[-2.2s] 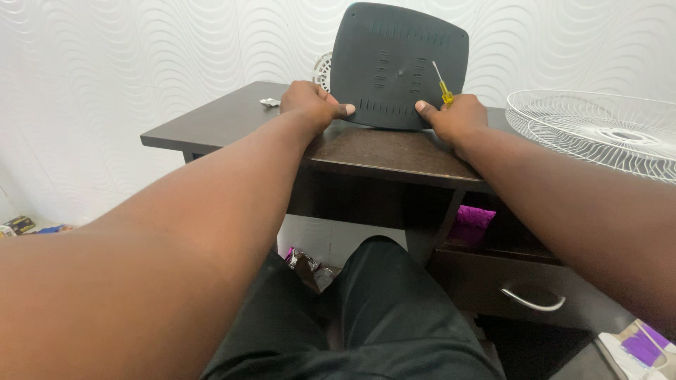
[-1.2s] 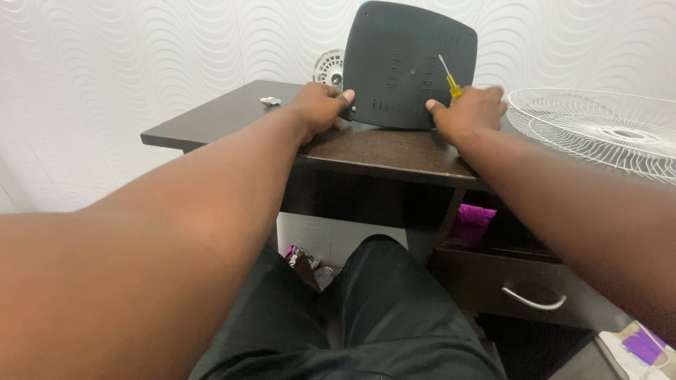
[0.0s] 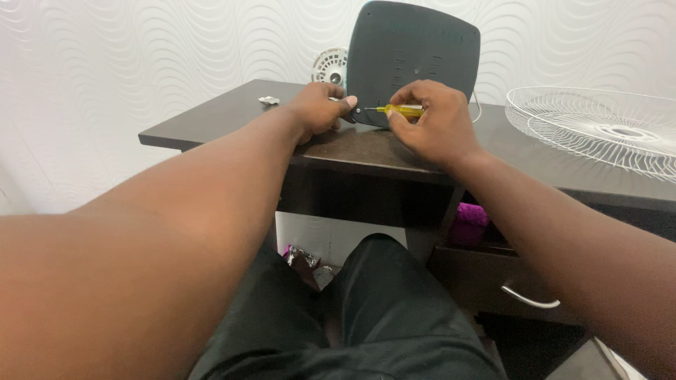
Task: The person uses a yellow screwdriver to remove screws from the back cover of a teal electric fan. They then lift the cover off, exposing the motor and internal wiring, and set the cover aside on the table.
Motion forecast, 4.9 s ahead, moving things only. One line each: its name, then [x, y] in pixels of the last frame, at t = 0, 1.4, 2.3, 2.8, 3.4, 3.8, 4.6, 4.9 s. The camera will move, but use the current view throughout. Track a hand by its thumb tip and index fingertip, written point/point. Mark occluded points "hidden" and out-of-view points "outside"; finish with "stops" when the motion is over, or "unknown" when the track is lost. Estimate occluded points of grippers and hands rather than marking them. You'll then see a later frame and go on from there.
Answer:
yellow screwdriver: [396, 110] [388, 121] [384, 115] [388, 113] [378, 118] [389, 118] [390, 119] [380, 110]
right hand: [391, 112]/[398, 105] [370, 111]/[399, 124] [366, 121]/[380, 112] [370, 110]/[402, 122] [368, 121]/[382, 112] [374, 113]/[397, 112] [373, 108]/[400, 131] [373, 112]/[386, 97]

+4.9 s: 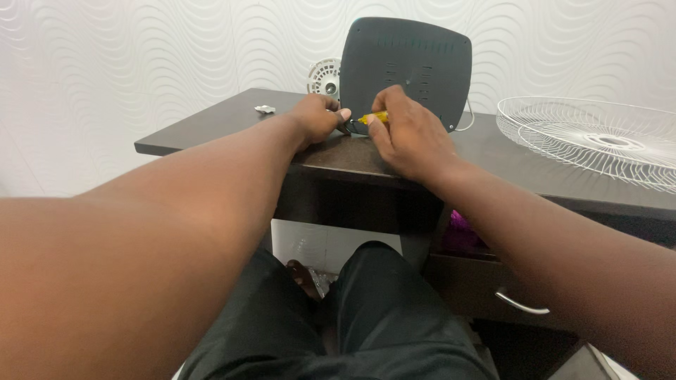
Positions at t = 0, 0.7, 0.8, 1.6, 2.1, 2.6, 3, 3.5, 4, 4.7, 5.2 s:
left hand: [349, 113]/[342, 116] [349, 114]/[342, 119] [351, 115]/[343, 118] [351, 115]/[345, 118] [351, 115]/[346, 120] [353, 116]/[347, 120] [353, 116]/[346, 122] [352, 115]/[345, 120] [351, 115]/[342, 119] [349, 113]/[341, 116] [311, 93]/[304, 95]
right hand: [368, 120]/[381, 105] [368, 119]/[382, 106] [364, 123]/[373, 114] [362, 130]/[363, 112] [353, 132]/[363, 121] [358, 127]/[371, 107] [364, 127]/[373, 113] [376, 118]/[390, 102] [364, 118]/[393, 136] [360, 127]/[373, 120] [375, 107]/[389, 123]

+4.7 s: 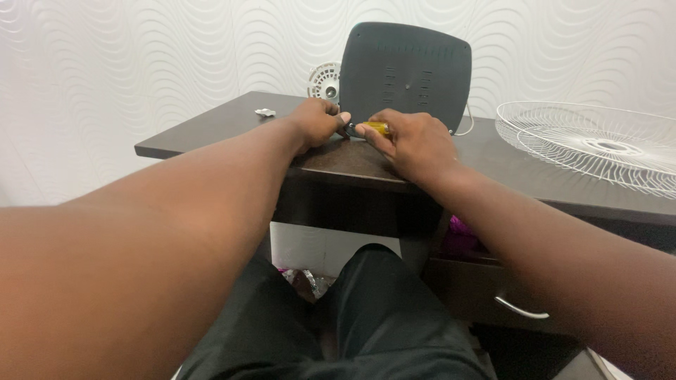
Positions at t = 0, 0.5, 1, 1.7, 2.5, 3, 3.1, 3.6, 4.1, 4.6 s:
yellow screwdriver: [375, 129] [383, 118] [434, 119] [444, 143] [436, 148] [437, 151] [438, 151] [438, 149] [438, 147] [443, 147]
left hand: [349, 116]/[341, 119] [310, 96]/[304, 98] [290, 110]/[288, 110] [304, 94]/[296, 99] [361, 34]/[342, 40] [367, 28]/[347, 34] [367, 29]/[349, 32] [368, 27]/[355, 41] [374, 39]/[355, 35] [366, 79]/[352, 93]
right hand: [359, 130]/[373, 123] [374, 110]/[389, 127] [466, 96]/[448, 113] [440, 105]/[449, 115] [435, 103]/[451, 109] [436, 104]/[446, 113] [436, 104]/[445, 114] [441, 102]/[452, 107] [443, 100]/[453, 107] [452, 102]/[449, 111]

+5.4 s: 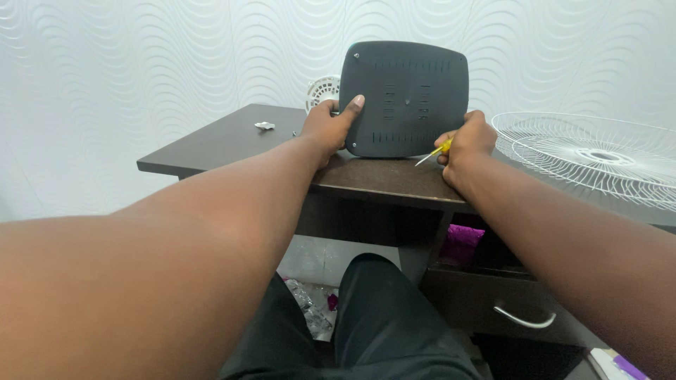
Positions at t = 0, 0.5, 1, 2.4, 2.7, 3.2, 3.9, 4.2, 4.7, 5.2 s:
yellow screwdriver: [444, 148] [446, 144] [447, 121] [389, 56] [386, 48] [380, 35] [385, 34] [367, 49] [376, 43] [368, 52]
right hand: [474, 114]/[455, 122] [478, 113]/[461, 122] [453, 99]/[466, 114] [379, 52]/[389, 53] [372, 43]/[391, 50] [362, 35]/[387, 30] [378, 30]/[401, 58] [375, 31]/[398, 68] [367, 47]/[375, 37] [370, 42]/[399, 61]

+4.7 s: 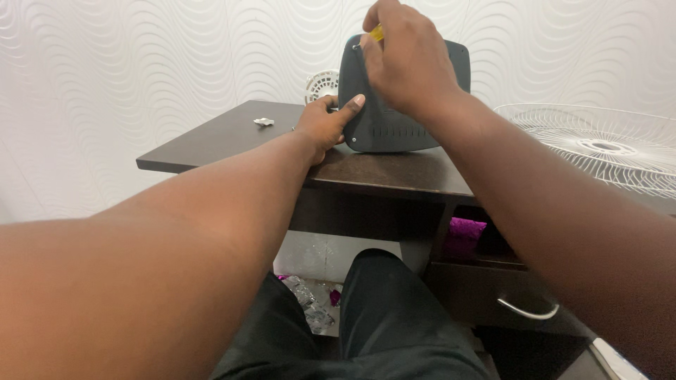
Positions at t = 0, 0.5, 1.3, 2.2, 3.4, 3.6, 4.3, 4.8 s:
right hand: [367, 40]/[375, 28] [370, 34]/[400, 53] [371, 35]/[403, 48] [372, 20]/[394, 29] [373, 46]/[383, 26] [362, 31]/[390, 28] [366, 33]/[380, 20] [377, 18]/[393, 25]

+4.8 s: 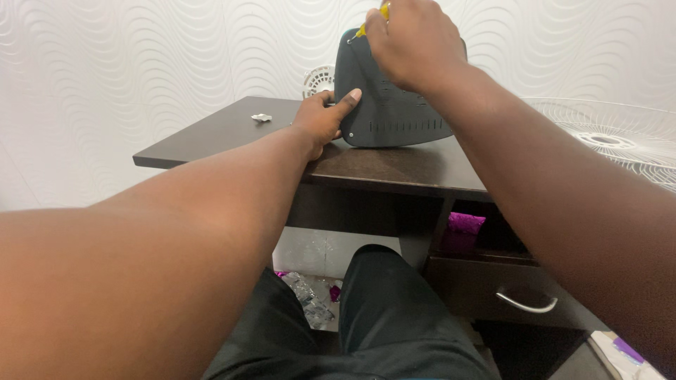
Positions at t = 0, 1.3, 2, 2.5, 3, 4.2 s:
yellow screwdriver: [372, 23] [362, 40] [380, 37] [381, 30] [379, 28] [349, 41]
right hand: [375, 14]/[390, 21] [364, 19]/[396, 55] [371, 37]/[381, 31] [371, 33]/[382, 28] [365, 28]/[384, 26] [349, 15]/[374, 27]

